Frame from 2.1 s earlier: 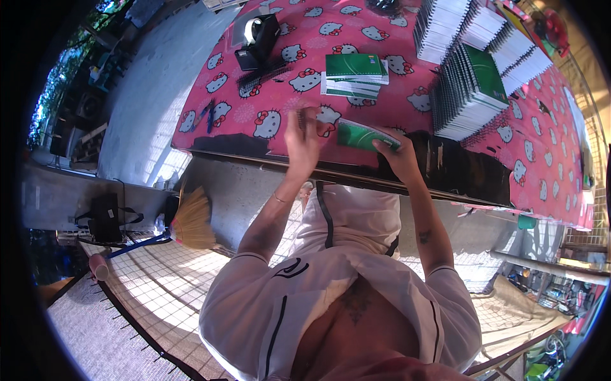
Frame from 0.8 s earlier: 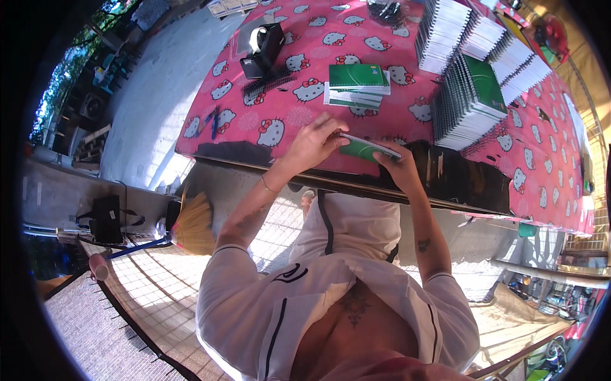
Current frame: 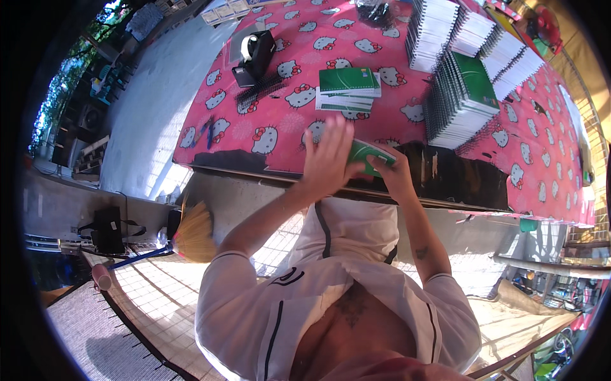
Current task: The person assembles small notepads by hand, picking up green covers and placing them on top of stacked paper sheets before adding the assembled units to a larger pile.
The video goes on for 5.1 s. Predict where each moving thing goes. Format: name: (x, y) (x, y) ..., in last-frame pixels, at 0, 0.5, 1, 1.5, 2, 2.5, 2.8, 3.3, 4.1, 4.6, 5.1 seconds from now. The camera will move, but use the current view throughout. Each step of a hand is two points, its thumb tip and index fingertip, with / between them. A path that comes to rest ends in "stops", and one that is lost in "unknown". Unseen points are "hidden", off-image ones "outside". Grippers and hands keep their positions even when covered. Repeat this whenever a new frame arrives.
green notepad: (367, 154) (366, 155) (362, 156) (365, 156) (369, 157) (372, 161) (370, 163) (373, 164) (472, 76) stops
left hand: (364, 164)/(348, 124) (360, 167)/(353, 136) (351, 156)/(355, 146) (362, 175)/(357, 143) (367, 172)/(354, 132) (373, 163)/(373, 143) (372, 163)/(373, 152) (368, 164)/(374, 150) (468, 50)/(463, 40) (456, 64)/(439, 57) (431, 64)/(420, 49)
right hand: (369, 158)/(367, 147) (369, 158)/(366, 146) (367, 162)/(364, 152) (366, 159)/(364, 147) (362, 161)/(358, 148) (362, 165)/(361, 150) (384, 165)/(382, 153) (382, 153)/(389, 152) (492, 80)/(497, 74) (496, 72)/(489, 68) (527, 81)/(524, 65)

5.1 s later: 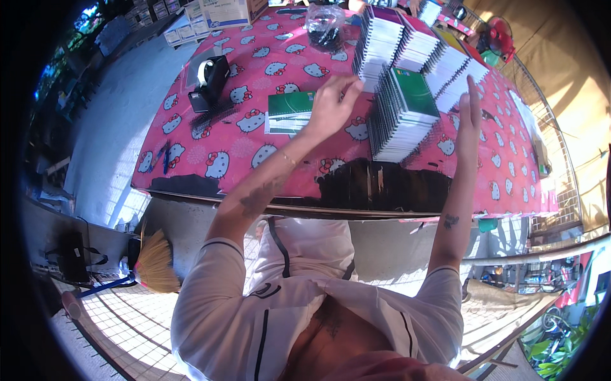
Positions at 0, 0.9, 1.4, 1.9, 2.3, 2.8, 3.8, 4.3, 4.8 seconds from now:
green notepad: (290, 103) (294, 107) (320, 158) (321, 164) (322, 161) (322, 162) (325, 166) (332, 174) (328, 174)
black spiral binding coil: hidden hidden hidden hidden (232, 126) (275, 155) hidden hidden (324, 171)
left hand: (374, 84)/(365, 71) (280, 128)/(292, 114) (306, 161)/(314, 141) (224, 113)/(223, 105) (235, 121)/(236, 121) (289, 152)/(289, 144) (316, 164)/(305, 127) (331, 177)/(319, 134) (324, 181)/(319, 153)
right hand: (468, 89)/(467, 76) (349, 144)/(359, 125) (324, 163)/(334, 147) (329, 166)/(327, 157) (330, 166)/(327, 155) (330, 166)/(327, 156) (330, 165)/(329, 153) (334, 173)/(332, 160) (325, 176)/(322, 167)

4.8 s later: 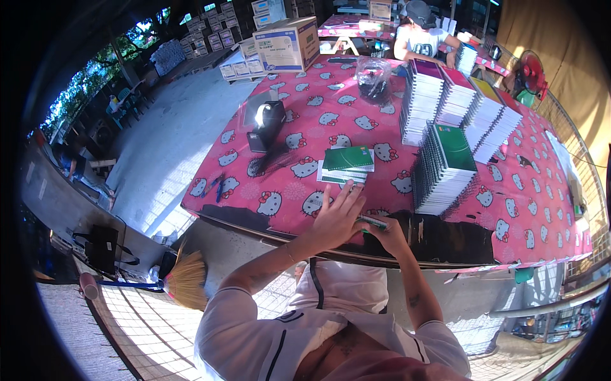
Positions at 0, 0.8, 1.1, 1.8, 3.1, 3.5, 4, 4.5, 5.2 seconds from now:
green notepad: (369, 223) (371, 220) (372, 222) (373, 226) (455, 144) stops
green notepad: (347, 158) (347, 158) (347, 158) (347, 158) (347, 158) (347, 158) (346, 156) (368, 193) (361, 209)
left hand: (365, 229)/(363, 203) (375, 235)/(369, 200) (371, 218)/(373, 209) (365, 225)/(373, 216) (341, 151)/(338, 135) (348, 158)/(345, 144) (356, 173)/(363, 158) (357, 190)/(367, 177) (345, 210)/(348, 188)
right hand: (367, 224)/(365, 215) (364, 225)/(362, 213) (364, 226)/(365, 214) (384, 221)/(388, 217) (346, 174)/(359, 150) (346, 180)/(357, 158) (380, 172)/(384, 157) (367, 189)/(375, 167) (366, 209)/(378, 192)

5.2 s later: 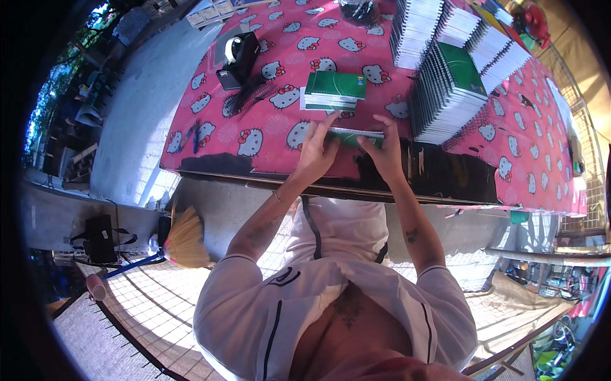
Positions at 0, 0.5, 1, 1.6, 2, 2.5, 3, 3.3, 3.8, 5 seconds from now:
green notepad: (354, 138) (354, 140) (350, 144) (350, 142) (349, 148) (350, 151) (351, 155) (352, 153) (357, 152) (338, 150)
black spiral binding coil: hidden hidden (252, 93) (303, 139) (315, 136) (324, 136) (327, 141) (335, 137) hidden (336, 143)
left hand: (336, 141)/(337, 115) (273, 92)/(263, 82) (263, 101)/(262, 89) (315, 135)/(316, 126) (323, 144)/(322, 128) (327, 143)/(327, 128) (332, 150)/(335, 140) (337, 152)/(333, 126) (348, 166)/(335, 128) (366, 178)/(360, 142)
right hand: (359, 139)/(372, 119) (364, 143)/(365, 135) (361, 147)/(358, 135) (362, 147)/(357, 136) (361, 151)/(356, 142) (361, 154)/(357, 143) (361, 157)/(355, 145) (363, 154)/(357, 143) (361, 151)/(357, 139) (351, 158)/(349, 145)

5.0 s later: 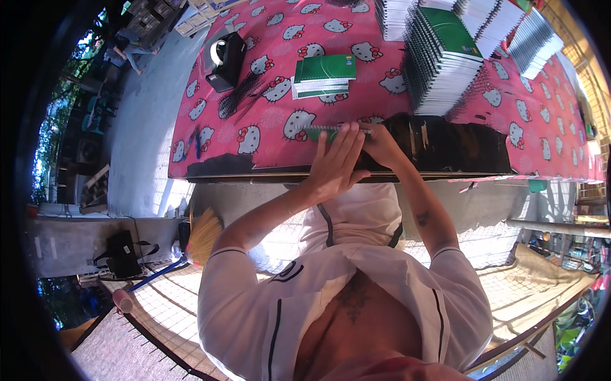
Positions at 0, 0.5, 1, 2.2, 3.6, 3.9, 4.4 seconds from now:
green notepad: (336, 134) (354, 136) (364, 130) (453, 32) stops
green notepad: (326, 69) (326, 69) (326, 69) (323, 70) (358, 132) stops
black spiral binding coil: (332, 128) (358, 128) (367, 120) hidden hidden hidden hidden
black spiral binding coil: hidden hidden hidden hidden (303, 137) (303, 133) (323, 122)
left hand: (368, 160)/(356, 123) (356, 135)/(355, 126) (357, 134)/(359, 118) (316, 92)/(325, 79) (315, 132)/(315, 125) (318, 128)/(315, 122) (332, 129)/(331, 114)
right hand: (351, 141)/(348, 128) (374, 134)/(369, 123) (382, 123)/(388, 112) (414, 115)/(415, 95) (366, 134)/(363, 125) stops

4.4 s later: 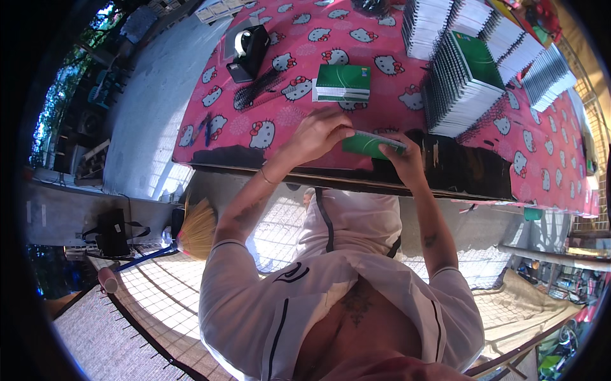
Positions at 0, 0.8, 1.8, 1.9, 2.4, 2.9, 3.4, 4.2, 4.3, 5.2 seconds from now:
green notepad: (371, 145) (374, 147) (373, 143) (374, 141) (378, 147) (379, 150) (378, 150) (471, 56) stops
green notepad: (343, 77) (343, 77) (343, 77) (343, 77) (343, 77) (343, 77) (343, 77) (343, 77) (343, 77) (376, 142)
black spiral binding coil: (341, 128) (353, 129) (364, 135) (357, 134) (378, 143) (379, 144) (381, 146) hidden hidden hidden
left hand: (348, 136)/(349, 121) (356, 140)/(360, 130) (374, 149)/(363, 109) (373, 169)/(366, 131) (382, 163)/(377, 122) (380, 148)/(378, 137) (380, 152)/(378, 140) (444, 52)/(465, 50) (447, 53)/(468, 52) (359, 141)/(369, 122)
right hand: (381, 145)/(379, 137) (382, 147)/(381, 137) (373, 148)/(372, 136) (374, 150)/(373, 138) (372, 154)/(369, 136) (369, 154)/(370, 140) (396, 150)/(396, 146) (487, 88)/(494, 72) (486, 87)/(494, 73) (379, 144)/(387, 125)

